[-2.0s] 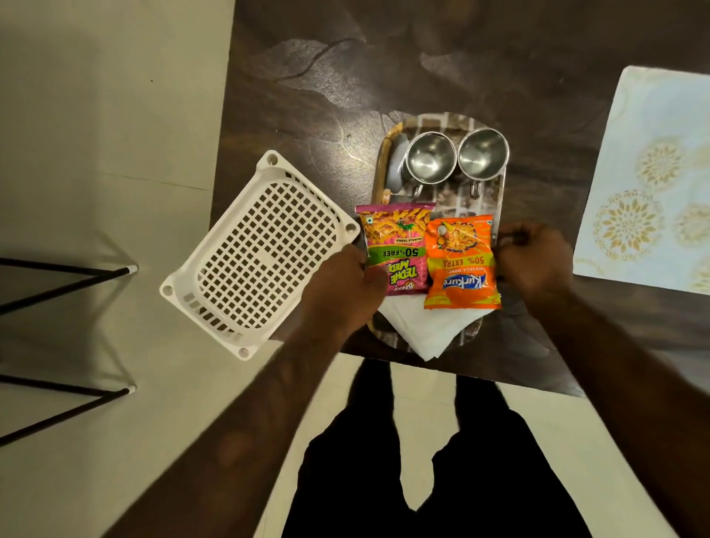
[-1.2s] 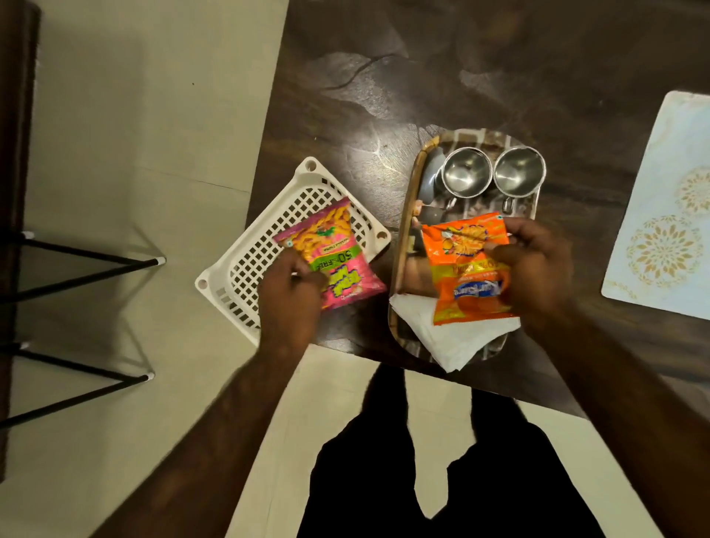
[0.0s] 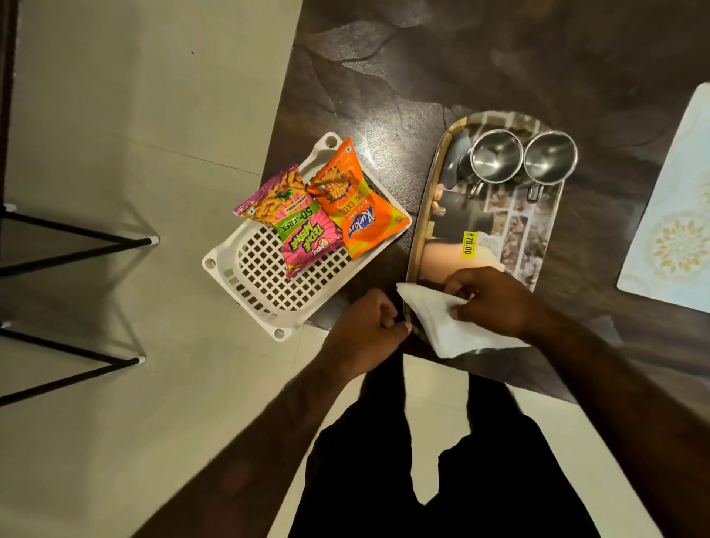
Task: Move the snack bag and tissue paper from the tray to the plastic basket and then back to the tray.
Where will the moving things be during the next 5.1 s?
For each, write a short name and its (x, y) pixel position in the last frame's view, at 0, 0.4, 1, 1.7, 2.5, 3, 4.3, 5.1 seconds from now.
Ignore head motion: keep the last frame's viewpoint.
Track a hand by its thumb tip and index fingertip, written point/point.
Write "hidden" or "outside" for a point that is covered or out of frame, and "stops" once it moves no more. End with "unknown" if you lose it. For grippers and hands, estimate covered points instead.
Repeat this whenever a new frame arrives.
orange Kurkure snack bag: (356, 202) (356, 202) (356, 202) (356, 202) (356, 202) (356, 202) (355, 206) (408, 222)
folded white tissue paper: (453, 325) (368, 311) (262, 285) (245, 271) stops
left hand: (409, 325)/(396, 313) (349, 328)/(351, 302) (248, 289)/(230, 272) (490, 200)/(500, 117) (472, 197)/(489, 115) (472, 197)/(488, 112) (315, 211)/(313, 198) (333, 224)/(332, 210)
right hand: (456, 315)/(450, 307) (376, 302)/(370, 282) (427, 304)/(413, 290) (553, 206)/(586, 163) (526, 181)/(564, 123) (524, 184)/(562, 126) (382, 216)/(375, 212) (434, 252)/(434, 240)

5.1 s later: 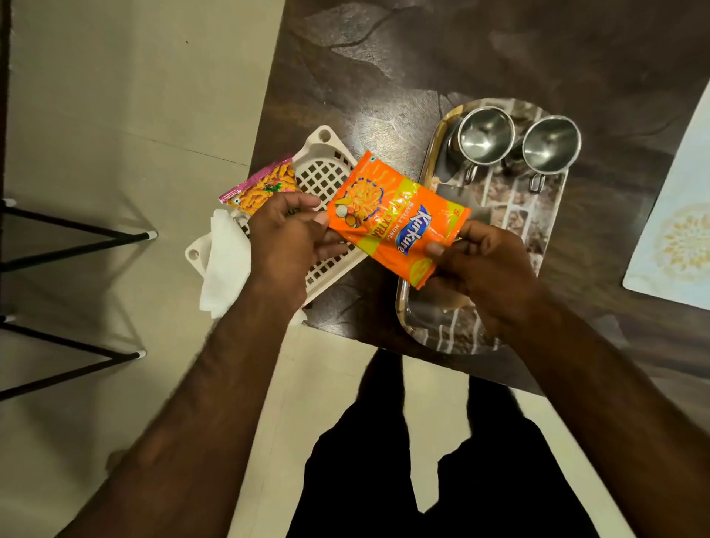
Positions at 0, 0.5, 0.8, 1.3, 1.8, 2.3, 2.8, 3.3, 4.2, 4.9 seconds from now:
pink snack bag: (262, 189) (262, 189) (262, 189) (262, 189) (262, 189) (281, 211) (284, 213) (382, 251) (523, 243) (527, 233)
orange Kurkure snack bag: (396, 219) (419, 247) (425, 254) (446, 247) (455, 220) stops
left hand: (320, 219)/(319, 205) (367, 227)/(369, 241) (380, 265)/(378, 248) (451, 288)/(445, 269) (436, 272)/(439, 280) (284, 222)/(255, 226) (313, 217)/(285, 217) (414, 275)/(399, 237) (494, 279)/(485, 260) (336, 301)/(332, 291)
right hand: (426, 250)/(427, 237) (456, 273)/(446, 239) (470, 263)/(467, 241) (491, 250)/(495, 240) (475, 239)/(484, 221) (487, 261)/(489, 242) (424, 253)/(410, 236) (379, 236)/(383, 219) (535, 235)/(548, 228) (514, 279)/(511, 269)

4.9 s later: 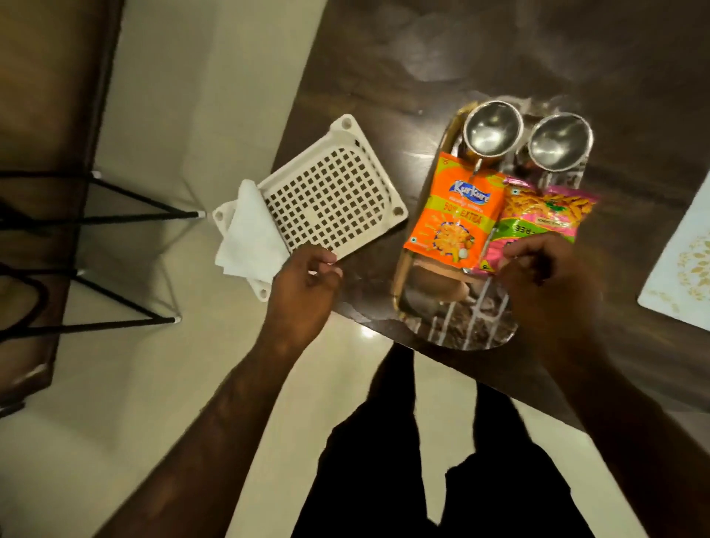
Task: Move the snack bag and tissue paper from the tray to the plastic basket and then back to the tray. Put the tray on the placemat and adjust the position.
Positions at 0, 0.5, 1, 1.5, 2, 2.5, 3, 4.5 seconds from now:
folded white tissue paper: (252, 238) (252, 238) (253, 242) (335, 275) (440, 313) (456, 306) (450, 303) (450, 303)
white plastic basket: (313, 205) (313, 205) (313, 205) (313, 205) (313, 205) (313, 205) (313, 205) (301, 198)
left hand: (327, 271)/(325, 260) (221, 242)/(213, 243) (214, 251)/(219, 254) (298, 282)/(304, 280) (425, 317)/(423, 310) (445, 307)/(431, 319) (396, 293)/(387, 321) (284, 280)/(283, 275)
right hand: (500, 269)/(496, 257) (298, 251)/(296, 243) (262, 236)/(274, 236) (332, 281)/(341, 261) (492, 323)/(483, 305) (513, 308)/(517, 297) (491, 289)/(493, 285) (354, 171)/(357, 131)

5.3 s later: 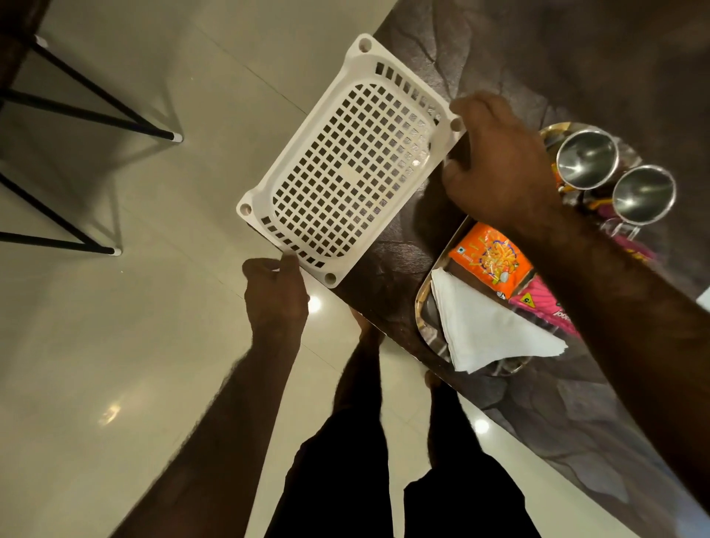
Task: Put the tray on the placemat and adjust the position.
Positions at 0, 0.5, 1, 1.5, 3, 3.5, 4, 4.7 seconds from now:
pink snack bag: (550, 302) (550, 302) (579, 279) (560, 286) outside outside outside outside
orange Kurkure snack bag: (494, 255) (494, 255) (510, 233) (500, 231) outside outside outside outside
folded white tissue paper: (484, 327) (484, 327) (492, 328) (468, 320) (703, 332) outside outside outside
steel cup with handle: (587, 160) (587, 160) (587, 161) (589, 168) outside outside outside outside
steel cup with handle: (642, 195) (639, 201) (635, 207) (632, 219) outside outside outside outside
brick-patterned serving tray: (532, 252) (532, 252) (534, 253) (521, 253) outside outside outside outside
left hand: (290, 253)/(282, 264) (422, 331)/(418, 343) (444, 328)/(449, 331) (426, 309)/(413, 310) outside/(673, 276) outside outside outside
right hand: (448, 159)/(455, 105) (585, 147)/(593, 115) (604, 119)/(592, 129) (619, 125)/(595, 150) outside outside outside outside

